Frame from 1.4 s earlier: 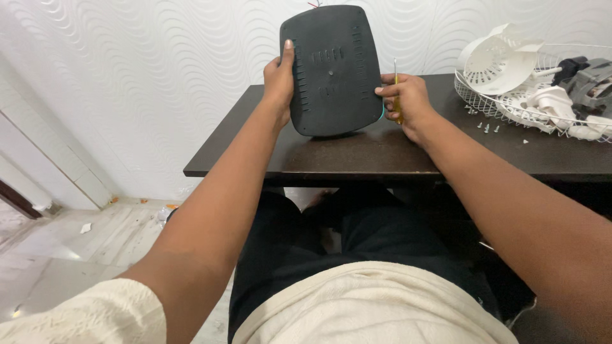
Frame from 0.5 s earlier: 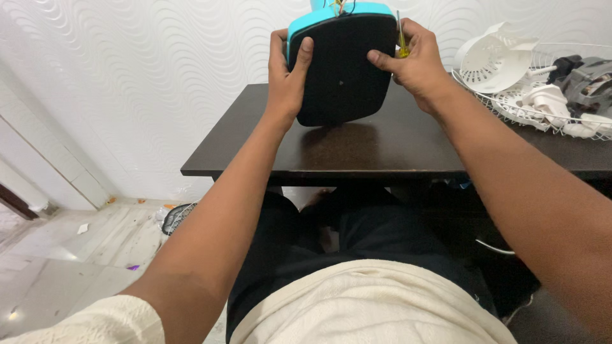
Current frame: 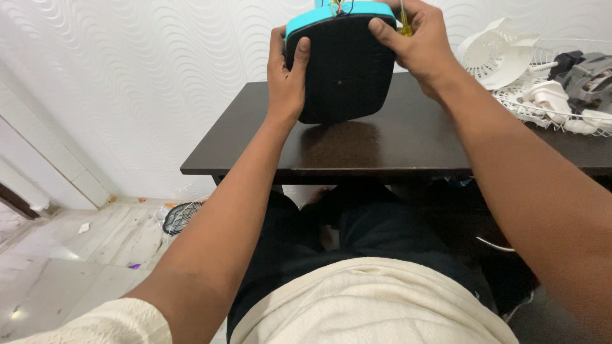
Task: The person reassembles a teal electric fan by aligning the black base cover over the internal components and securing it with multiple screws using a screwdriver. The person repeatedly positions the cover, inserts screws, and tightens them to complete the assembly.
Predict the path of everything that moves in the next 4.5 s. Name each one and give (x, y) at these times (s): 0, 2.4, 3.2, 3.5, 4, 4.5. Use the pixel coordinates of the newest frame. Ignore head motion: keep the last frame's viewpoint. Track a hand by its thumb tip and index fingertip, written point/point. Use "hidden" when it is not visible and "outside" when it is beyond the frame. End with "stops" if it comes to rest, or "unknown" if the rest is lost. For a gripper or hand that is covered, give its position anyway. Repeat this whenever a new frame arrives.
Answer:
black vented base cover: (339, 73) (368, 75) (412, 23) (421, 31) (435, 72) (447, 104)
teal fan base: (320, 13) (337, 14) (385, 47) (386, 59) (384, 64) (411, 73)
yellow-handled screwdriver: (405, 25) hidden (410, 56) (408, 65) (415, 19) (416, 9)
left hand: (305, 46)/(303, 40) (349, 38)/(328, 35) (390, 51)/(371, 8) (351, 60)/(371, 25) (365, 87)/(347, 72) (345, 84)/(342, 81)
right hand: (372, 33)/(377, 28) (371, 0)/(388, 3) (388, 58)/(394, 38) (375, 86)/(409, 47) (387, 51)/(415, 22) (399, 48)/(432, 16)

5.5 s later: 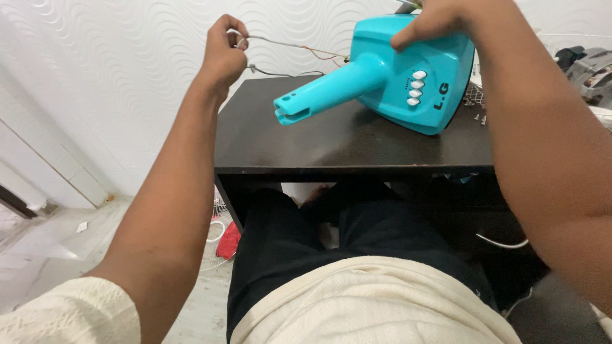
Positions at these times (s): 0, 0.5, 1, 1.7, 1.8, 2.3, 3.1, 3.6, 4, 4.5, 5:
black vented base cover: hidden hidden (360, 38) (343, 77) (344, 77) (387, 81) (457, 80) (454, 79) (425, 78) (398, 57) (391, 82)
teal fan base: (402, 75) (377, 44) (331, 63) (330, 75) (330, 76) (329, 83) (346, 75) stops
yellow-handled screwdriver: (413, 4) (381, 43) (346, 87) (405, 44) (414, 42) (448, 43) hidden hidden hidden (428, 62) (428, 64)
left hand: (243, 58)/(247, 38) (256, 46)/(263, 54) (340, 38)/(322, 45) (308, 42)/(296, 13) (298, 30)/(299, 18) (317, 29)/(299, 11) (349, 78)/(328, 47) (348, 60)/(321, 63) (326, 25)/(314, 32) (328, 41)/(314, 44) (319, 44)/(317, 5)
right hand: (399, 52)/(411, 5) (380, 53)/(403, 16) (340, 99)/(343, 49) (376, 39)/(388, 24) (380, 40)/(388, 29) (420, 45)/(414, 51) (435, 67)/(390, 62) (437, 66)/(392, 63) (421, 70)/(386, 71) (406, 62)/(390, 69) (405, 59)/(393, 68)

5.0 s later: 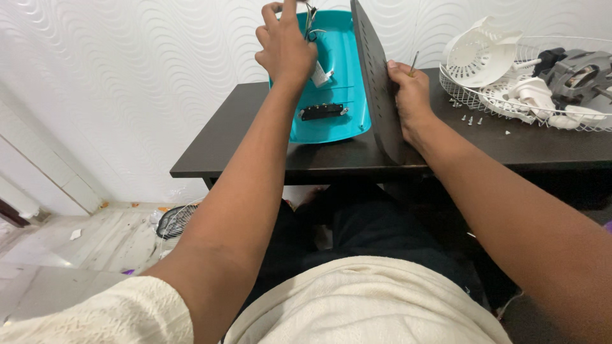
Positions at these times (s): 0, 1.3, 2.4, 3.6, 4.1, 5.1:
black vented base cover: (377, 84) (361, 95) (350, 68) (335, 65) (333, 71) (330, 55)
teal fan base: (331, 78) (314, 93) (307, 134) (283, 32) (302, 12) (335, 122)
yellow-handled screwdriver: (412, 67) (412, 66) (420, 36) (390, 68) (387, 71) (402, 66)
left hand: (306, 47)/(304, 9) (309, 36)/(314, 14) (321, 45)/(315, 43) (306, 75)/(282, 45) (296, 81)/(285, 65) (289, 65)/(283, 61)
right hand: (390, 62)/(378, 70) (388, 63)/(377, 70) (397, 23)/(384, 37) (371, 55)/(387, 42) (370, 61)/(381, 45) (375, 61)/(379, 59)

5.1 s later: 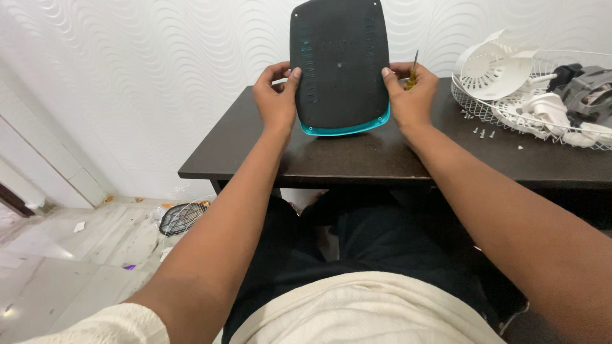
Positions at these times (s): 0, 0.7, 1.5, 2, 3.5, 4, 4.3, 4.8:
black vented base cover: (339, 64) (342, 64) (339, 71) (343, 76) (325, 74) (325, 72) (330, 74) (330, 66)
teal fan base: (342, 130) (344, 130) (316, 81) (295, 46) hidden (334, 133) (285, 44) (340, 131)
yellow-handled screwdriver: (412, 76) (415, 74) (413, 75) (407, 79) (386, 103) (381, 101) (389, 95) (396, 84)
left hand: (299, 72)/(293, 68) (299, 78)/(295, 60) (297, 87)/(290, 75) (309, 90)/(302, 82) (301, 77)/(302, 91) (303, 86)/(298, 92) (290, 81)/(303, 90) (301, 80)/(290, 83)
right hand: (385, 70)/(389, 69) (392, 68)/(395, 73) (387, 73)/(392, 73) (382, 67)/(380, 80) (362, 81)/(364, 88) (355, 103)/(356, 90) (362, 94)/(373, 77) (367, 81)/(380, 75)

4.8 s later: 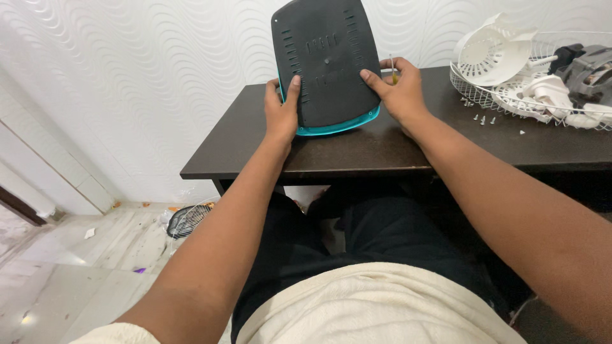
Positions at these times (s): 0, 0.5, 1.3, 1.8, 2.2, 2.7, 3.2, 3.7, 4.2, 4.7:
black vented base cover: (326, 61) (333, 63) (331, 67) (325, 70) (326, 67) (328, 54) (327, 59) (325, 61) (324, 67) (334, 73)
teal fan base: (339, 127) (330, 129) (313, 131) (319, 128) (324, 125) (330, 121) (323, 125) (335, 123) (326, 130) (286, 20)
yellow-handled screwdriver: (394, 76) (407, 71) (402, 75) (403, 74) (404, 73) (408, 70) (405, 70) (397, 75) (394, 77) (401, 59)
left hand: (297, 76)/(286, 80) (289, 76)/(284, 60) (287, 77)/(282, 73) (280, 81)/(273, 74) (287, 76)/(277, 70) (283, 54)/(278, 51) (287, 68)/(281, 66) (284, 69)/(271, 63) (295, 86)/(273, 61) (308, 62)/(288, 45)
right hand: (364, 75)/(377, 68) (377, 65)/(382, 71) (373, 68)/(376, 76) (371, 77)/(376, 73) (374, 73)/(378, 71) (376, 65)/(378, 58) (373, 79)/(375, 57) (368, 84)/(375, 60) (367, 88)/(372, 67) (372, 49)/(371, 40)

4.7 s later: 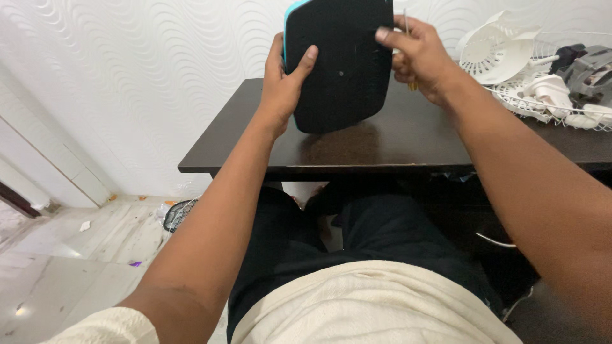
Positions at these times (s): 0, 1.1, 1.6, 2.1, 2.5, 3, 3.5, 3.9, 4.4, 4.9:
black vented base cover: (340, 65) (357, 67) (361, 68) (358, 73) (358, 76) (358, 73) (342, 68) (348, 60) (345, 56) (341, 53)
teal fan base: (293, 10) (312, 127) (317, 136) (321, 69) (325, 6) (305, 17) hidden hidden hidden hidden
yellow-handled screwdriver: (409, 53) (420, 50) (419, 17) (423, 20) (421, 23) (407, 12) (404, 54) (402, 83) (400, 114) (398, 93)
left hand: (314, 52)/(294, 35) (299, 34)/(320, 48) (308, 35)/(323, 45) (309, 26)/(322, 50) (313, 31)/(306, 47) (309, 27)/(323, 60) (291, 26)/(304, 61) (334, 85)/(315, 69) (321, 93)/(322, 93) (316, 90)/(318, 93)
right hand: (379, 42)/(379, 32) outside/(387, 24) (395, 7)/(393, 4) (392, 11)/outside (392, 14)/outside outside/(394, 35) (378, 30)/(385, 68) (388, 47)/(389, 85) (392, 52)/(385, 83) (380, 69)/(379, 84)

